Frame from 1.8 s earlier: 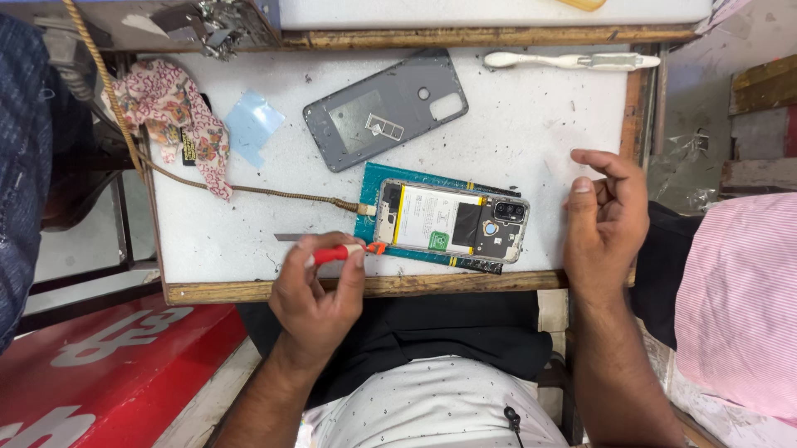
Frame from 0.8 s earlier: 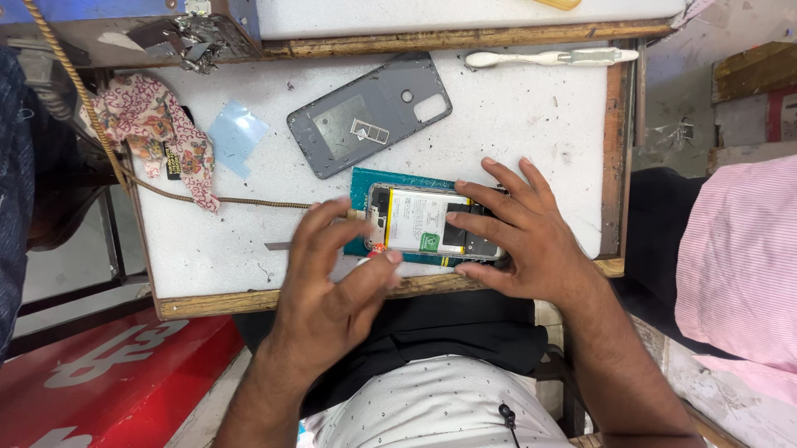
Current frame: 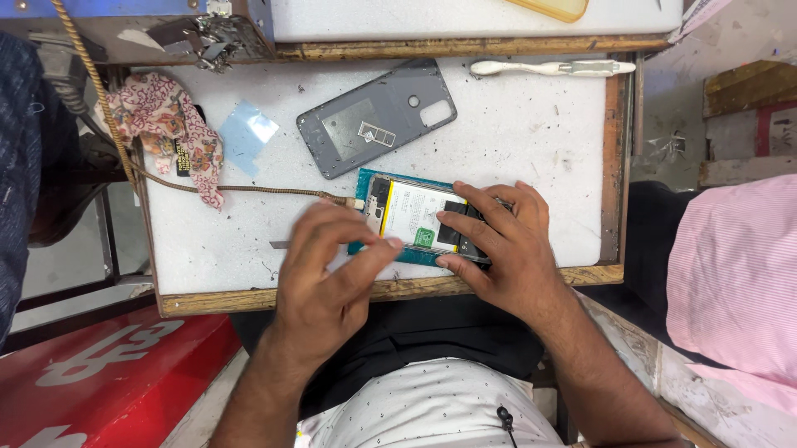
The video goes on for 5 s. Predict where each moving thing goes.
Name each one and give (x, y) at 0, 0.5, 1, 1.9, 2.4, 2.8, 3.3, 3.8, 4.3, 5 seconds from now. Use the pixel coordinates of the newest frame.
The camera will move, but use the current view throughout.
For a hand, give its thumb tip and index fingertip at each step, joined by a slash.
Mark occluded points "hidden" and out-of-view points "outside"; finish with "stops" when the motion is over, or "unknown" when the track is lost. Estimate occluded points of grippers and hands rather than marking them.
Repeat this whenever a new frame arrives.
red precision screwdriver: hidden hidden hidden (375, 246) (307, 199) (268, 155) (268, 152) (251, 151) (313, 184) (293, 200)
left hand: (387, 253)/(406, 238) (374, 255)/(397, 241) (372, 255)/(388, 242) (381, 271)/(408, 252) (324, 206)/(285, 160) (287, 156)/(224, 111) (291, 154)/(223, 112) (278, 151)/(193, 106) (335, 189)/(263, 136) (313, 201)/(248, 161)
right hand: (436, 268)/(441, 217) (437, 270)/(442, 215) (437, 268)/(442, 209) (436, 267)/(442, 208) (452, 252)/(461, 205) (545, 219)/(525, 237) (518, 215)/(517, 205) (505, 216)/(501, 208) (490, 217)/(489, 204) (490, 218)/(487, 202)

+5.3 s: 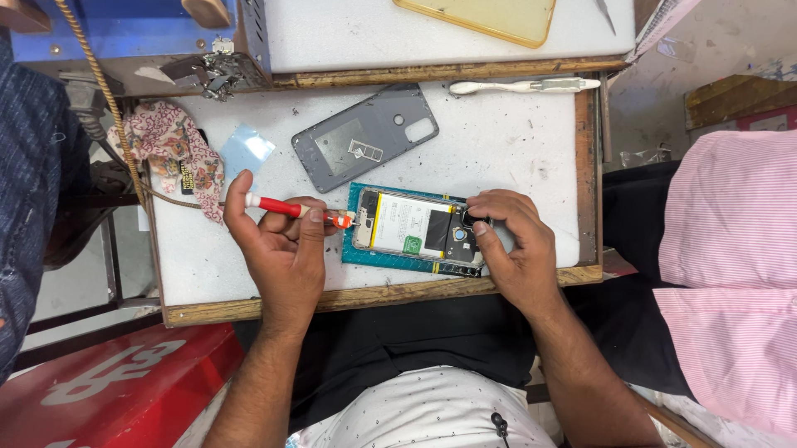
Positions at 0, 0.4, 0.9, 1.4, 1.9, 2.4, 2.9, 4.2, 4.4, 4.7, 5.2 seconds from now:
red precision screwdriver: (295, 210) (294, 214) (307, 223) (342, 231) (356, 229) (347, 224) hidden (273, 154) stops
left hand: (313, 212)/(255, 176) (313, 214)/(252, 180) (327, 215)/(273, 187) (358, 226)/(343, 209) (356, 244)/(354, 214) (344, 229)/(345, 197) (361, 238)/(355, 209) (288, 157)/(241, 117) (288, 155)/(242, 121) (288, 154)/(241, 119) (286, 152)/(234, 118)
right hand: (474, 223)/(472, 211) (477, 224)/(473, 211) (476, 224)/(473, 211) (476, 226)/(472, 213) (482, 220)/(472, 210) (479, 224)/(470, 212) (497, 223)/(503, 199) (454, 264)/(468, 204) (460, 260)/(476, 204) (469, 247)/(482, 202) (477, 241)/(485, 202)

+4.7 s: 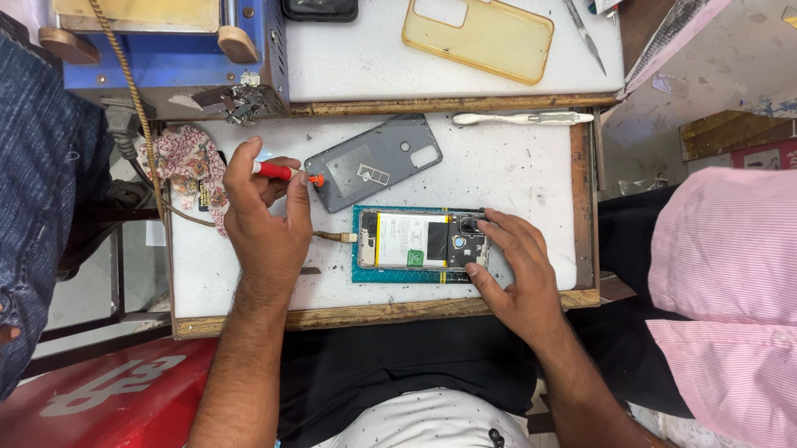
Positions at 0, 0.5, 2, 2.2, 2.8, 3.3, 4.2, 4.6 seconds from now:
red precision screwdriver: (285, 173) (281, 172) (298, 222) stops
opened smartphone with exposed battery: (422, 241) (426, 241) (405, 243) stops
left hand: (299, 174)/(259, 142) (297, 173)/(252, 141) (317, 224)/(269, 196) stops
right hand: (468, 267)/(481, 223) (476, 261)/(484, 224) (376, 274)/(367, 242) (370, 279)/(363, 240) (373, 274)/(366, 235) (368, 274)/(366, 233) (370, 272)/(368, 232) (367, 279)/(360, 240)

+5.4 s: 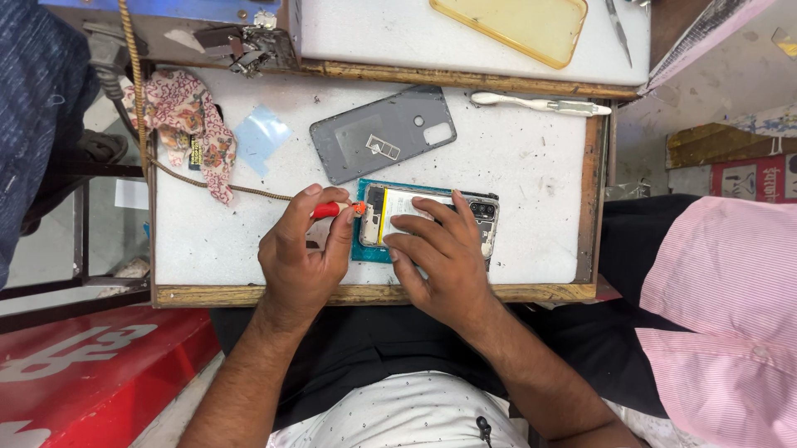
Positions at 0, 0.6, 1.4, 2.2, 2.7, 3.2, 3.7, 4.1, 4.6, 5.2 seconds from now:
red precision screwdriver: (333, 209) (337, 213) hidden hidden hidden hidden (293, 182) (297, 179) (299, 209) (318, 234)
left hand: (349, 210)/(317, 190) (353, 214)/(319, 195) (377, 223)/(406, 193) (361, 230)/(395, 196) (362, 222)/(400, 192) (382, 223)/(407, 196) (311, 180)/(267, 148) (312, 178)/(271, 145) (321, 210)/(266, 175) (339, 237)/(287, 206)
right hand: (394, 253)/(390, 245) (394, 253)/(391, 244) (384, 327)/(380, 323) (332, 402)/(357, 382) (337, 404)/(359, 386) (341, 402)/(359, 384) (356, 366)/(343, 354) (437, 350)/(423, 342) (479, 284)/(468, 282) (543, 268)/(526, 265)

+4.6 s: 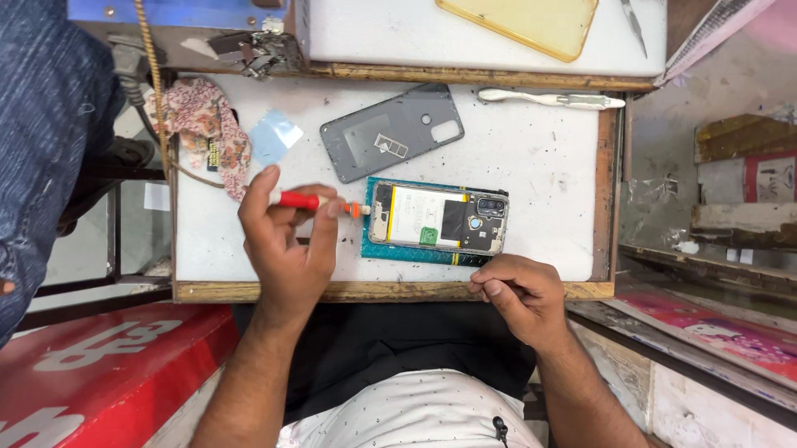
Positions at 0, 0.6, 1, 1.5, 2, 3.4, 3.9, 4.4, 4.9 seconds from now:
red precision screwdriver: (310, 203) (329, 228) (410, 230) (442, 220) (445, 219) hidden hidden (505, 258) (504, 256)
left hand: (333, 205)/(279, 170) (350, 231)/(299, 200) (425, 238)/(390, 193) (453, 229)/(428, 183) (457, 227)/(436, 187) (496, 264)/(527, 245) (503, 249)/(537, 241) (521, 283)/(550, 278) (519, 275)/(554, 266)
right hand: (491, 279)/(480, 277) (557, 262)/(540, 260) (532, 241)/(533, 222) (528, 237)/(522, 200) (499, 253)/(494, 234) (510, 246)/(508, 219) (503, 257)/(506, 221) stops

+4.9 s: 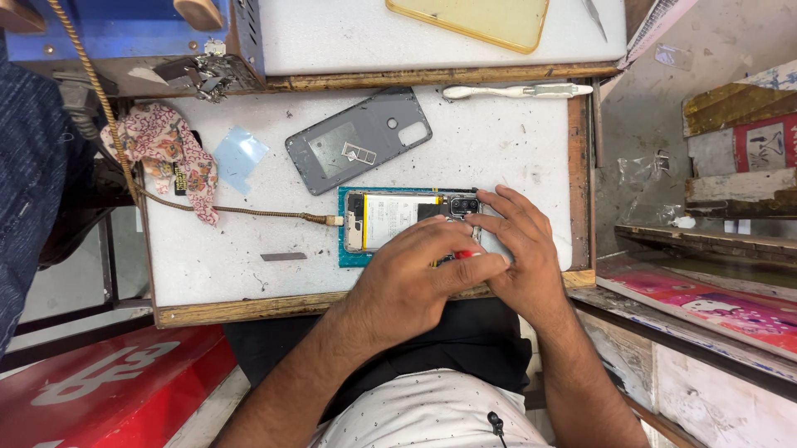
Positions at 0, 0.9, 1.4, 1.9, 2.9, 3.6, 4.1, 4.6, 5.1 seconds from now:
red precision screwdriver: (463, 254) (288, 177) (279, 179) (289, 175) (287, 178) (393, 210) (423, 215) (440, 229) (461, 244)
left hand: (482, 271)/(510, 260) (301, 173)/(255, 150) (297, 179)/(240, 156) (304, 174)/(254, 149) (300, 176)/(252, 154) (415, 215)/(362, 172) (443, 221)/(399, 176) (458, 238)/(420, 195) (478, 252)/(444, 214)
right hand: (471, 250)/(471, 215) (473, 243)/(474, 216) (473, 242)/(474, 214) (473, 242)/(473, 217) (473, 242)/(475, 216) (469, 250)/(476, 225) (481, 241)/(487, 240) (477, 250)/(487, 244) (481, 254)/(491, 249)

